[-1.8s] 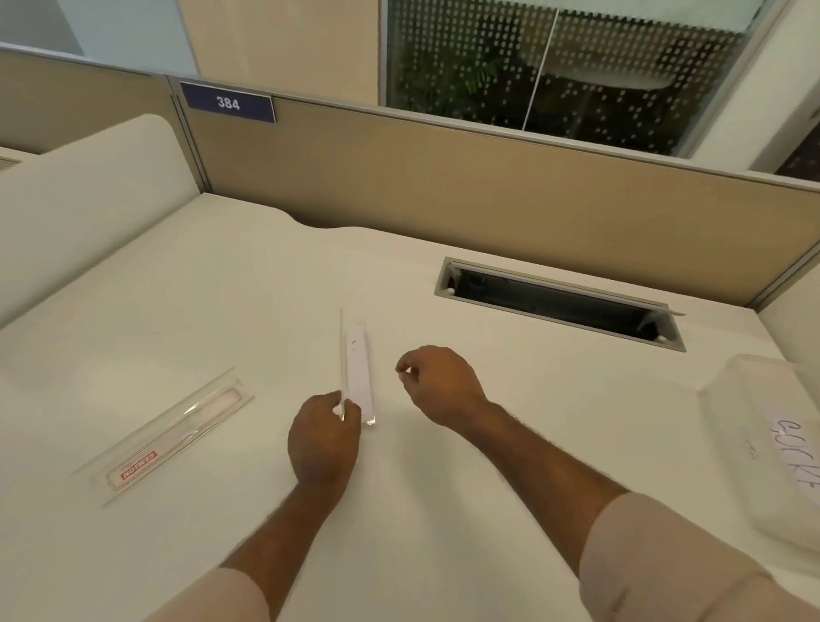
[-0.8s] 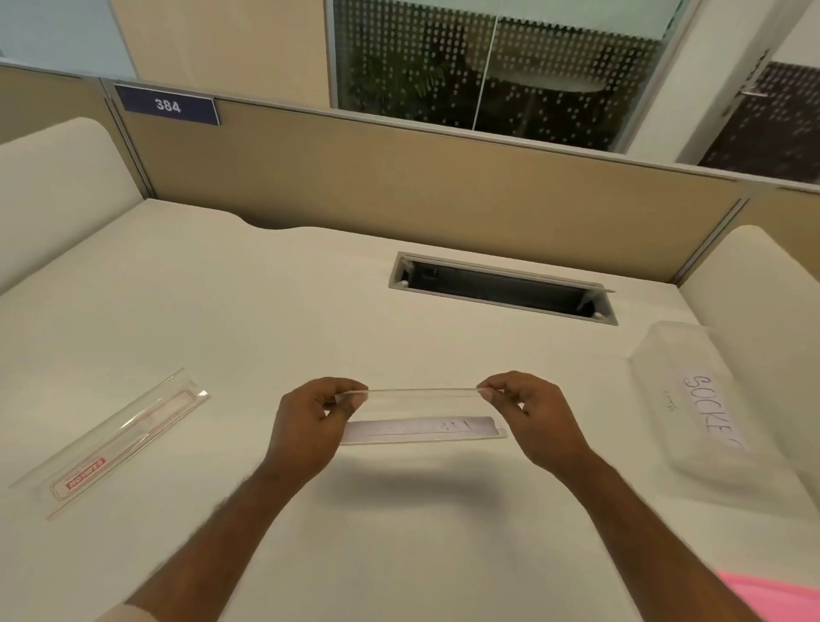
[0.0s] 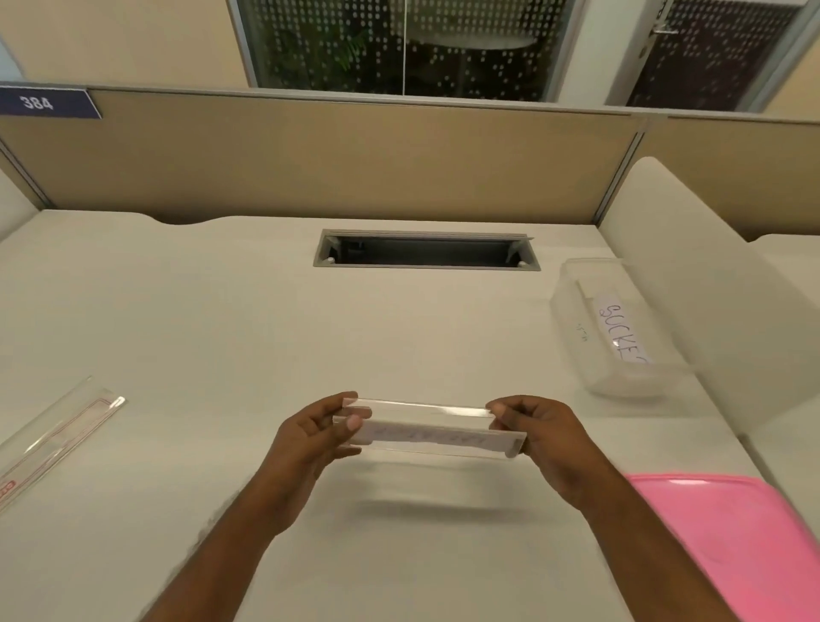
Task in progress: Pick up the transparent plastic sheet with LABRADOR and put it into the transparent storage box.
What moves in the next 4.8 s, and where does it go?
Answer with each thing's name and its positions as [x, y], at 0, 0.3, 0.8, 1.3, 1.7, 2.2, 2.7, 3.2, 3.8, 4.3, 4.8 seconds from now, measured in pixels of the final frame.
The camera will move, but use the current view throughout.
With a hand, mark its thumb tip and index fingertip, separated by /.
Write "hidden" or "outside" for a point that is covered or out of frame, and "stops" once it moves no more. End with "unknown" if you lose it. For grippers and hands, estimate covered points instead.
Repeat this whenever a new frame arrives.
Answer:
clear plastic sheet labelled LABRADOR: [433, 430] [430, 429] [422, 427] [428, 444] [423, 425] [410, 380] [411, 380] [440, 376] [453, 383] [464, 384] [492, 359]
left hand: [360, 423]/[358, 397] [359, 412]/[370, 415] [352, 413]/[362, 415] [426, 436]/[422, 366] [445, 418]/[431, 366] [376, 382]/[367, 344] [359, 392]/[365, 353] [370, 425]/[342, 327] [377, 427]/[369, 348] [389, 424]/[378, 344] [381, 378]/[369, 317]
right hand: [494, 408]/[486, 412] [509, 387]/[484, 411] [492, 402]/[475, 406] [452, 405]/[445, 363] [446, 376]/[444, 331] [443, 441]/[455, 363] [467, 420]/[470, 356] [508, 401]/[495, 334] [519, 410]/[507, 341] [525, 413]/[516, 346] [548, 402]/[549, 337]

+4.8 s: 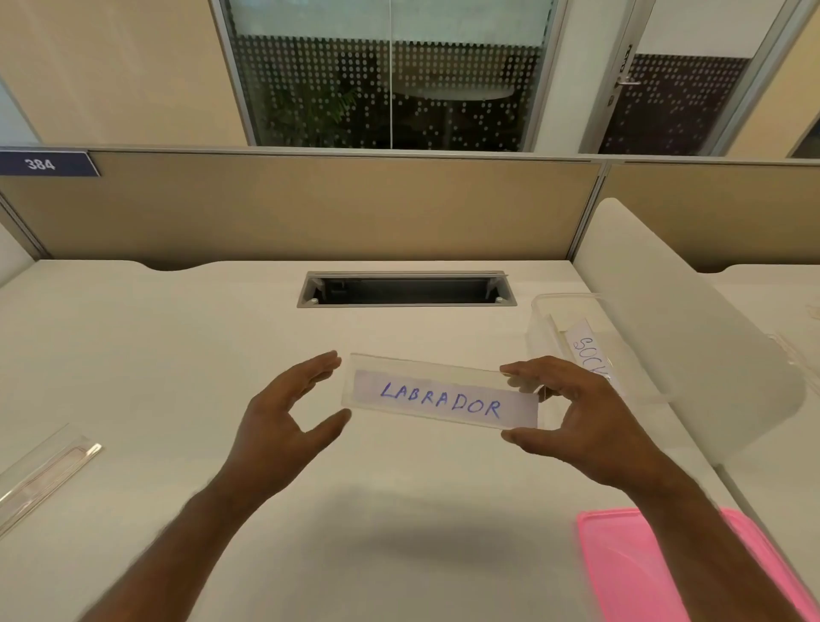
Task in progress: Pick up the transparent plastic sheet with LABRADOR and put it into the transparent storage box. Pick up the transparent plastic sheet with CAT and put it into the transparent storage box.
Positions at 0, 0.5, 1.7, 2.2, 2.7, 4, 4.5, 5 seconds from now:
clear plastic sheet labelled LABRADOR: [441, 398] [542, 345] [588, 358] [590, 348] [587, 358] stops
clear plastic sheet labelled CAT: [26, 487] [26, 487] [26, 487] [26, 487] [26, 487] outside [44, 438] [274, 403]
left hand: [346, 418]/[335, 358] [398, 411]/[373, 375] [407, 410]/[378, 378] [404, 412]/[378, 379] [240, 454]/[212, 419] [57, 457]/[89, 445] [189, 428]/[196, 407] [304, 452]/[277, 411]
right hand: [505, 437]/[503, 374] [556, 385]/[586, 346] [602, 399]/[625, 377] [598, 358]/[609, 354] [402, 392]/[397, 393] [179, 443]/[164, 387] [294, 445]/[284, 395] [387, 457]/[397, 402]

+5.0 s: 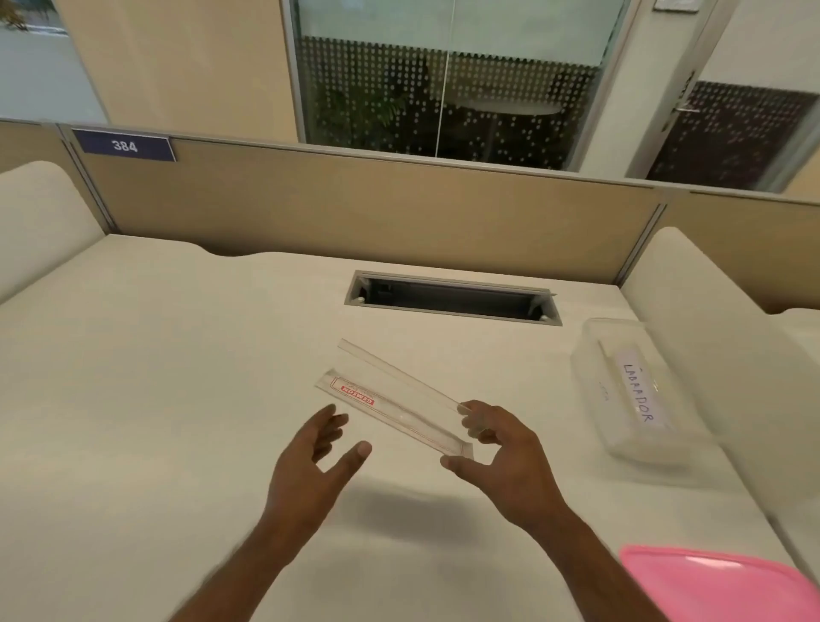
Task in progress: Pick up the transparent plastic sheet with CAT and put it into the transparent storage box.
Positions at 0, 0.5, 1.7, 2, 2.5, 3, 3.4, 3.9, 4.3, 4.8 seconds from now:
clear plastic sheet labelled CAT: [400, 401] [403, 403] [436, 414] [440, 408] [453, 397] [470, 404] [488, 410] [597, 376] [696, 370] [678, 374]
left hand: [366, 448]/[337, 404] [438, 454]/[413, 433] [381, 440]/[393, 386] [383, 432]/[397, 372] [400, 437]/[389, 357] [414, 445]/[405, 370] [431, 447]/[422, 377] [441, 432]/[411, 383] [472, 425]/[438, 387] [480, 434]/[445, 392]
right hand: [443, 463]/[457, 410] [420, 484]/[440, 436] [471, 437]/[477, 373] [478, 441]/[488, 378] [510, 436]/[520, 372] [528, 445]/[537, 375] [557, 455]/[558, 383] [637, 423]/[661, 377] [701, 401]/[752, 378] [676, 406]/[719, 387]

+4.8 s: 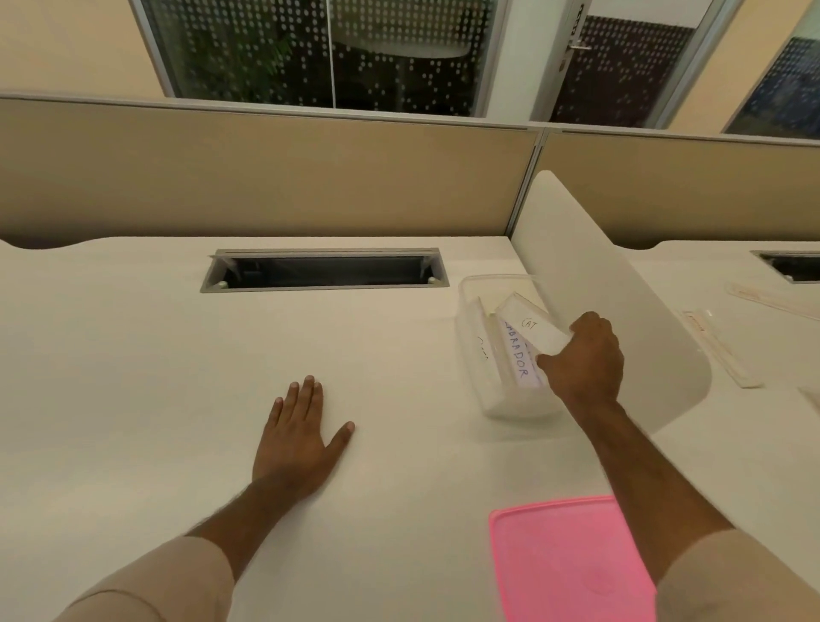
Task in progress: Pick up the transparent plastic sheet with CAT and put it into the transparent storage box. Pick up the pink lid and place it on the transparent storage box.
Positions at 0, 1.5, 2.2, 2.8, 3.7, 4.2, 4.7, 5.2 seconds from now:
clear plastic sheet labelled CAT: [538, 327] [523, 345] [523, 345] [523, 345] [523, 345] [523, 345] hidden hidden
pink plastic lid: [584, 571] [584, 571] [608, 570] outside outside [487, 507] [537, 399] [562, 344]
left hand: [347, 422]/[312, 380] [342, 434]/[311, 397] [353, 449]/[324, 420] [392, 507]/[404, 504] [278, 533]/[322, 521] [304, 447]/[315, 409] [399, 449]/[408, 445] [426, 366]/[437, 356]
right hand: [539, 360]/[576, 335] [551, 495]/[532, 482] [539, 458]/[521, 455] [475, 454]/[455, 444] [515, 486]/[496, 470] [545, 457]/[542, 399] [564, 401]/[572, 361] [579, 380]/[572, 347]

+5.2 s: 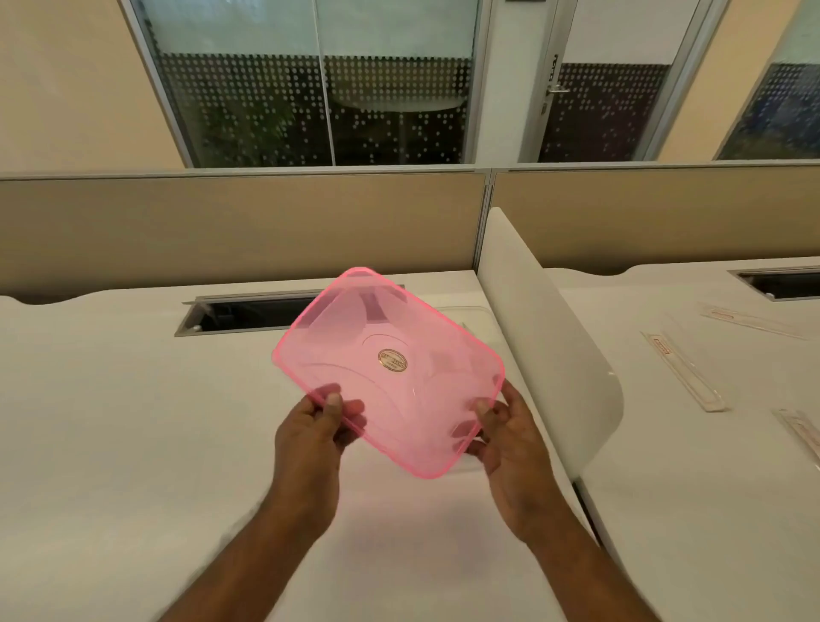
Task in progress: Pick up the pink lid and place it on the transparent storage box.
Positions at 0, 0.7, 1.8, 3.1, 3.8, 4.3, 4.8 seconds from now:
pink plastic lid: [391, 367] [458, 342] [460, 352] [461, 361] stops
left hand: [331, 396]/[343, 386] [401, 319]/[419, 332] [426, 339]/[415, 338] [412, 305]/[416, 329] stops
right hand: [470, 404]/[481, 373] [495, 344]/[511, 315] [502, 349]/[510, 350] [497, 332]/[507, 349] [477, 294]/[488, 316] [479, 303]/[487, 318] [491, 300]/[501, 322]

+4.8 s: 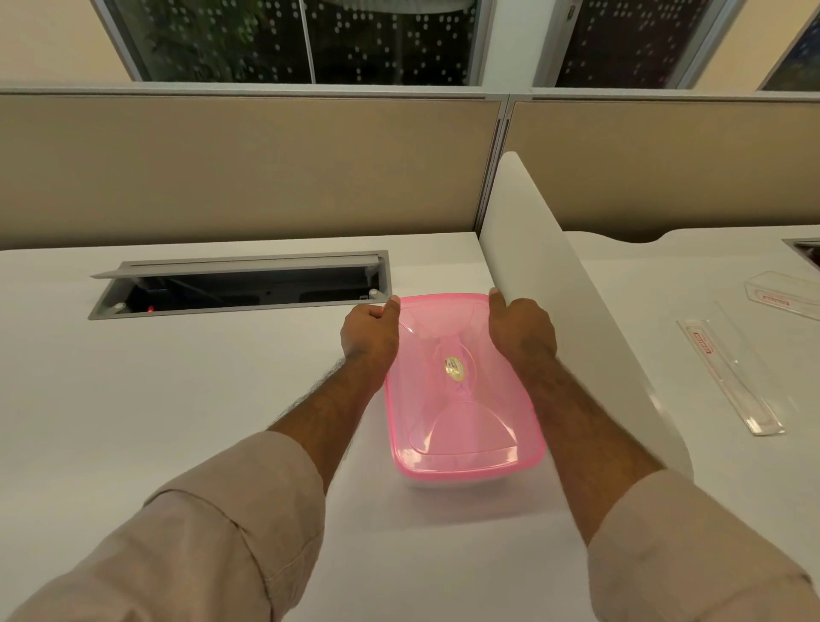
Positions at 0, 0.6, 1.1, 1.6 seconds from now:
left hand: [389, 294]/[395, 323] [390, 293]/[395, 322] [395, 390]/[386, 427] [395, 387]/[390, 419]
right hand: [498, 287]/[509, 313] [516, 354]/[519, 400] [519, 354]/[520, 399] [522, 379]/[530, 412]

